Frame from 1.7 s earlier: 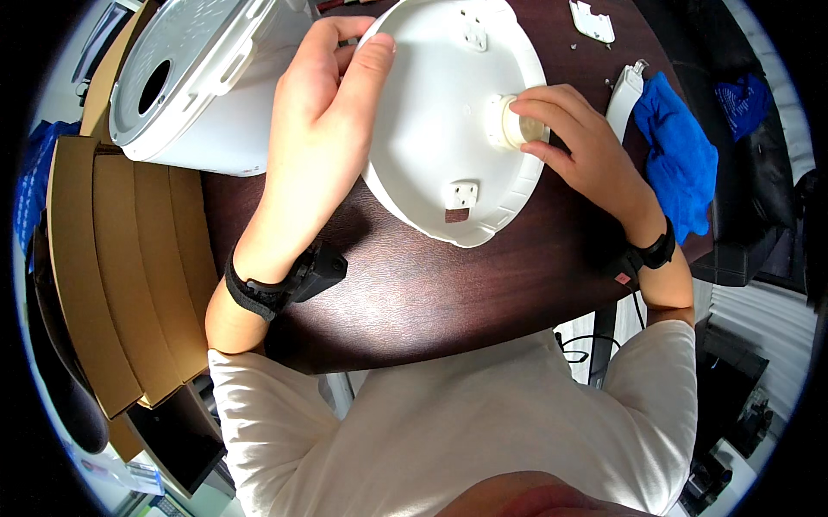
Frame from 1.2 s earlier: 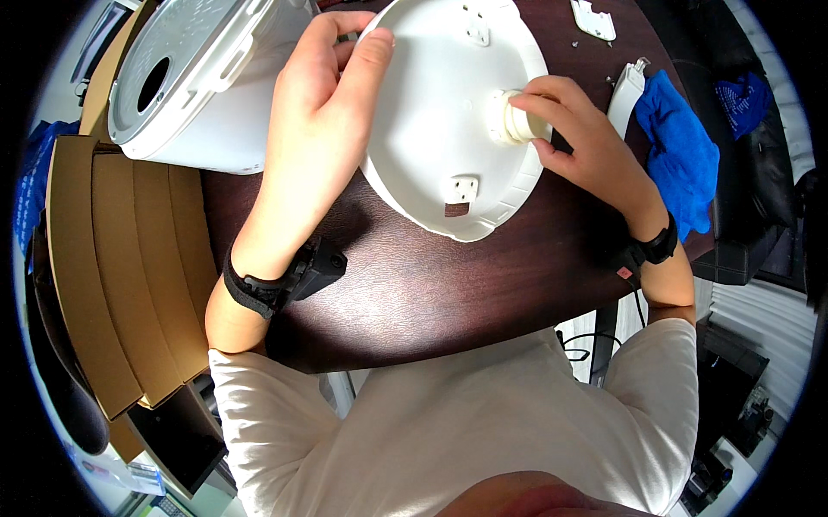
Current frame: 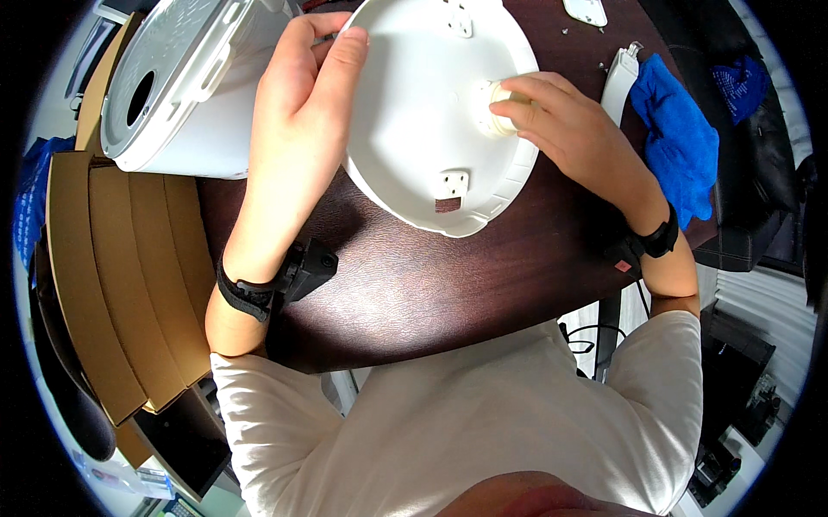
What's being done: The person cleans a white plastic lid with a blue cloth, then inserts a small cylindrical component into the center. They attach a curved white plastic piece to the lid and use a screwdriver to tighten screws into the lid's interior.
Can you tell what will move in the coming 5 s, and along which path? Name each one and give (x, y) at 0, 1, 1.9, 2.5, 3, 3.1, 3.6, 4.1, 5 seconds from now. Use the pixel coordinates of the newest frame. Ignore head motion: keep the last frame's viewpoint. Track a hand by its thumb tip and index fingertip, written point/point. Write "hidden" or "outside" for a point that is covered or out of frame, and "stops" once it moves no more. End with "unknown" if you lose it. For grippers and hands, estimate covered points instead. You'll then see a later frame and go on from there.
round white plastic lid: (439, 109) (446, 113) (455, 95) (444, 102) (475, 124) stops
small cream cylindrical component: (505, 109) (517, 112) (521, 107) (513, 101) (528, 115) stops
curved white plastic handle: (616, 93) (616, 93) (616, 93) (616, 93) (619, 113) (627, 114) (629, 113) (622, 119) (606, 116)
left hand: (354, 32)/(361, 25) (356, 32)/outside (358, 32)/outside (367, 51)/(357, 29) (415, 120)/(391, 92) (417, 133)/(392, 102) (423, 205)/(415, 129) (425, 220)/(467, 167) (454, 180)/(400, 101)
right hand: (522, 131)/(500, 99) (515, 134)/(518, 96) (513, 134)/(528, 88) (600, 63)/(627, 103) (597, 86)/(626, 113) (603, 85)/(623, 108) (594, 75)/(585, 76) (576, 75)/(571, 84) (574, 77)/(570, 87)

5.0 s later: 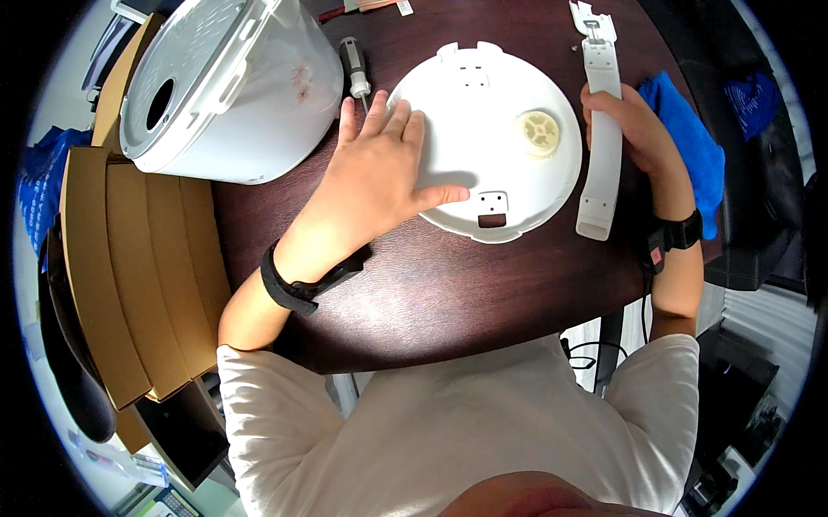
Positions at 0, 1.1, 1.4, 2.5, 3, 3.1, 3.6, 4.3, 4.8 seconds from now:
round white plastic lid: (483, 143) (493, 154) (486, 155) (501, 142) (494, 141) (497, 140) (569, 84) (480, 76) (494, 149)
curved white plastic handle: (605, 137) (597, 148) (594, 145) (581, 147) (607, 151) (612, 147) (655, 101) (668, 171) (646, 171)
left hand: (460, 193)/(410, 114) (490, 171)/(502, 127) (451, 305)/(473, 212) (528, 160)/(545, 110) (447, 243)/(467, 195) (450, 239)/(461, 210) (453, 85)/(421, 50) (339, 9)/(359, 37) (404, 62)/(427, 85)
right hand: (582, 94)/(578, 103) (558, 116)/(543, 112) (561, 112)/(550, 109) (540, 109)/(535, 103) (560, 93)/(547, 108) (565, 80)/(554, 101) (631, 42)/(612, 59) (613, 90)/(577, 111) (587, 102)/(583, 131)

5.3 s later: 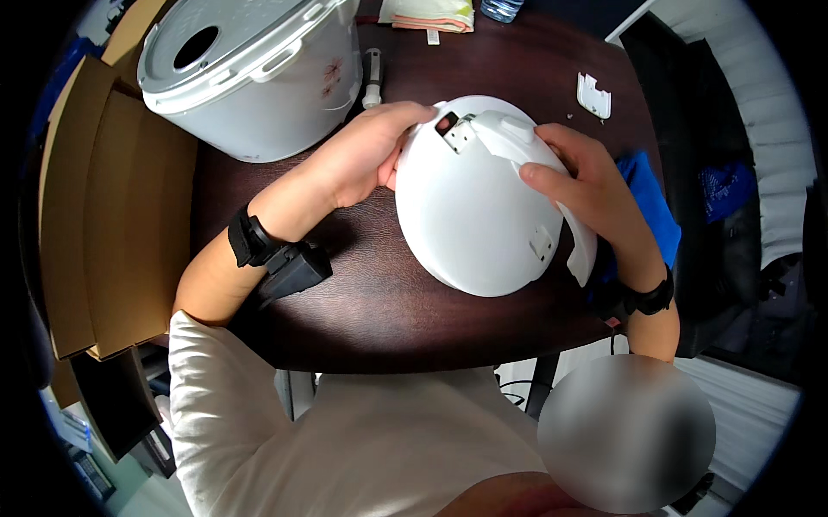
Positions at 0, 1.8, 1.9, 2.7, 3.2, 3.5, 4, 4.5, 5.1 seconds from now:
round white plastic lid: (479, 195) (462, 155) (462, 155) (478, 140) (485, 132) (480, 144) (493, 169) (500, 126) (485, 173)
curved white plastic handle: (559, 178) (482, 125) (483, 126) (489, 132) (488, 147) (493, 142) (518, 150) (503, 157) hidden
left hand: (433, 107)/(452, 127) (388, 62)/(403, 73) (388, 62)/(402, 73) (416, 69)/(410, 70) (424, 83)/(411, 75) (431, 80)/(413, 94) (449, 106)/(436, 129) (449, 122)/(433, 84) (437, 229)/(456, 215)
right hand: (523, 173)/(518, 153) (570, 173)/(532, 167) (568, 173)/(530, 169) (556, 185)/(542, 162) (559, 192)/(564, 148) (550, 191)/(577, 143) (535, 188)/(584, 149) (565, 192)/(598, 140) (546, 195)/(564, 157)

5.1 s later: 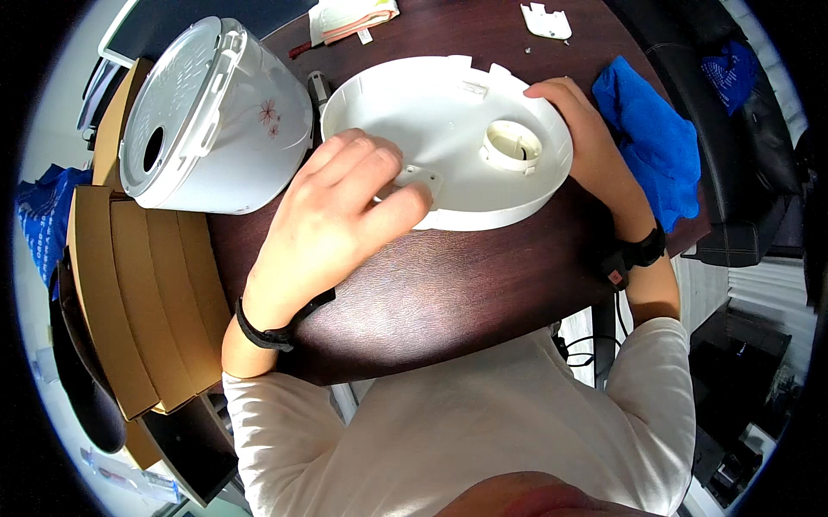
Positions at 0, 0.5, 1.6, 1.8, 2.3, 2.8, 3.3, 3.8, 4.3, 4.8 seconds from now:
round white plastic lid: (446, 142) (453, 134) (419, 200) stops
small metal screw: (570, 84) (570, 84) (570, 84) (570, 84) (570, 84) (563, 83) (566, 91) (525, 98) (406, 135) (407, 140)
left hand: (405, 215)/(410, 197) (407, 204)/(427, 184) (404, 209)/(421, 152) (410, 232)/(424, 186) (390, 213)/(414, 196) (400, 228)/(421, 214) (399, 227)/(420, 214) (405, 233)/(423, 217) (406, 243)/(430, 219) (405, 250)/(428, 219)
right hand: (530, 140)/(529, 93) (553, 116)/(534, 104) (551, 141)/(519, 116) (574, 97)/(571, 79) (575, 85)/(579, 82) (568, 76)/(581, 88) (573, 85)/(577, 91) (546, 98)/(543, 97) (450, 121)/(455, 133) (445, 124)/(455, 133)

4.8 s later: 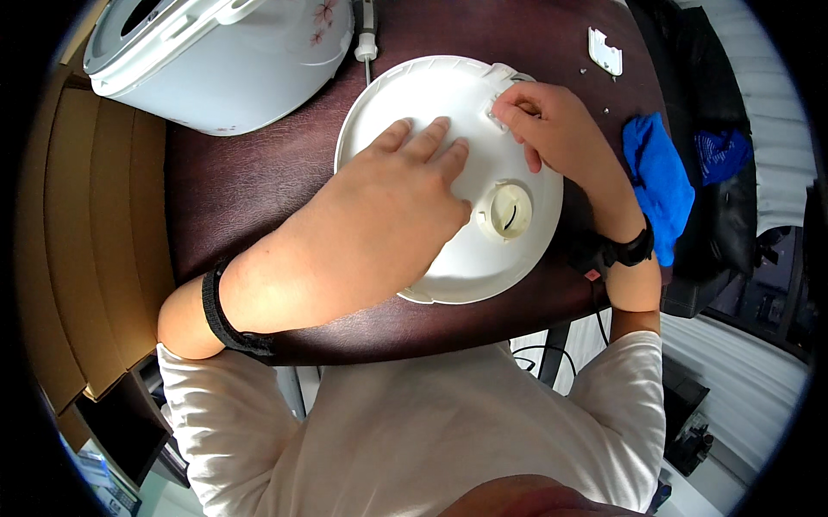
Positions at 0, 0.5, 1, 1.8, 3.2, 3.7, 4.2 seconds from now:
round white plastic lid: (449, 178) (449, 178) (451, 184) (449, 185) (463, 163) (477, 148) (476, 146)
small metal screw: (492, 114) (495, 114) (487, 151) hidden hidden (480, 209) (469, 206)
left hand: (420, 231)/(454, 202) (421, 136)/(455, 110) (422, 86)/(418, 40) (412, 90)/(413, 52) (408, 75)/(433, 95) (420, 65)/(443, 86) (414, 68)/(436, 86)
right hand: (497, 108)/(497, 120) (500, 110)/(499, 123) (496, 134)/(497, 141) (538, 198)/(542, 188) (504, 188)/(513, 186) (484, 201)/(487, 204) (471, 213)/(481, 205)

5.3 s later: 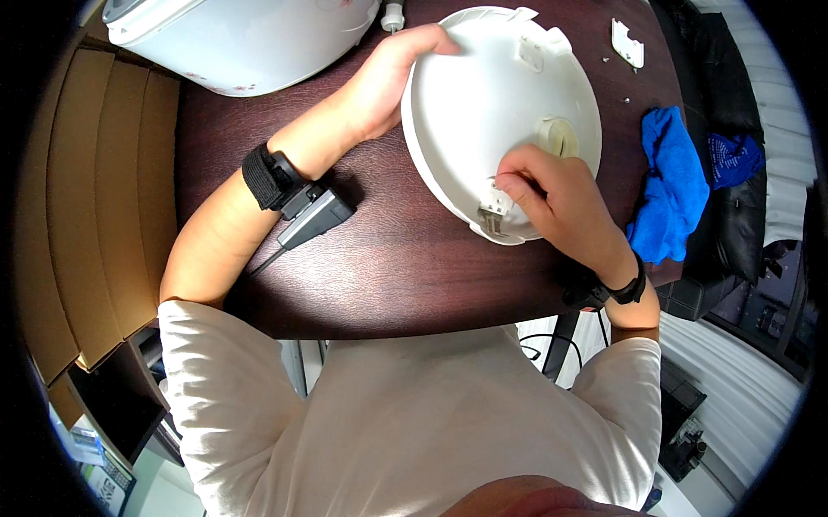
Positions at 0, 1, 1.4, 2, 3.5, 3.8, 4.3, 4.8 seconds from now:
round white plastic lid: (502, 124) (502, 123) (503, 125) (502, 125) (497, 23) (506, 18) (514, 45) (522, 48)
left hand: (455, 36)/(479, 60) (458, 38)/(478, 60) (460, 40)/(481, 61) (465, 39)/(483, 63) outside outside outside (487, 5)/outside
right hand: (500, 180)/(505, 177) (502, 179)/(513, 184) (512, 191)/(508, 179) (502, 196)/(517, 190) (493, 121)/(502, 112) (469, 99)/(479, 94) (464, 97)/(477, 93) (469, 81)/(451, 105)

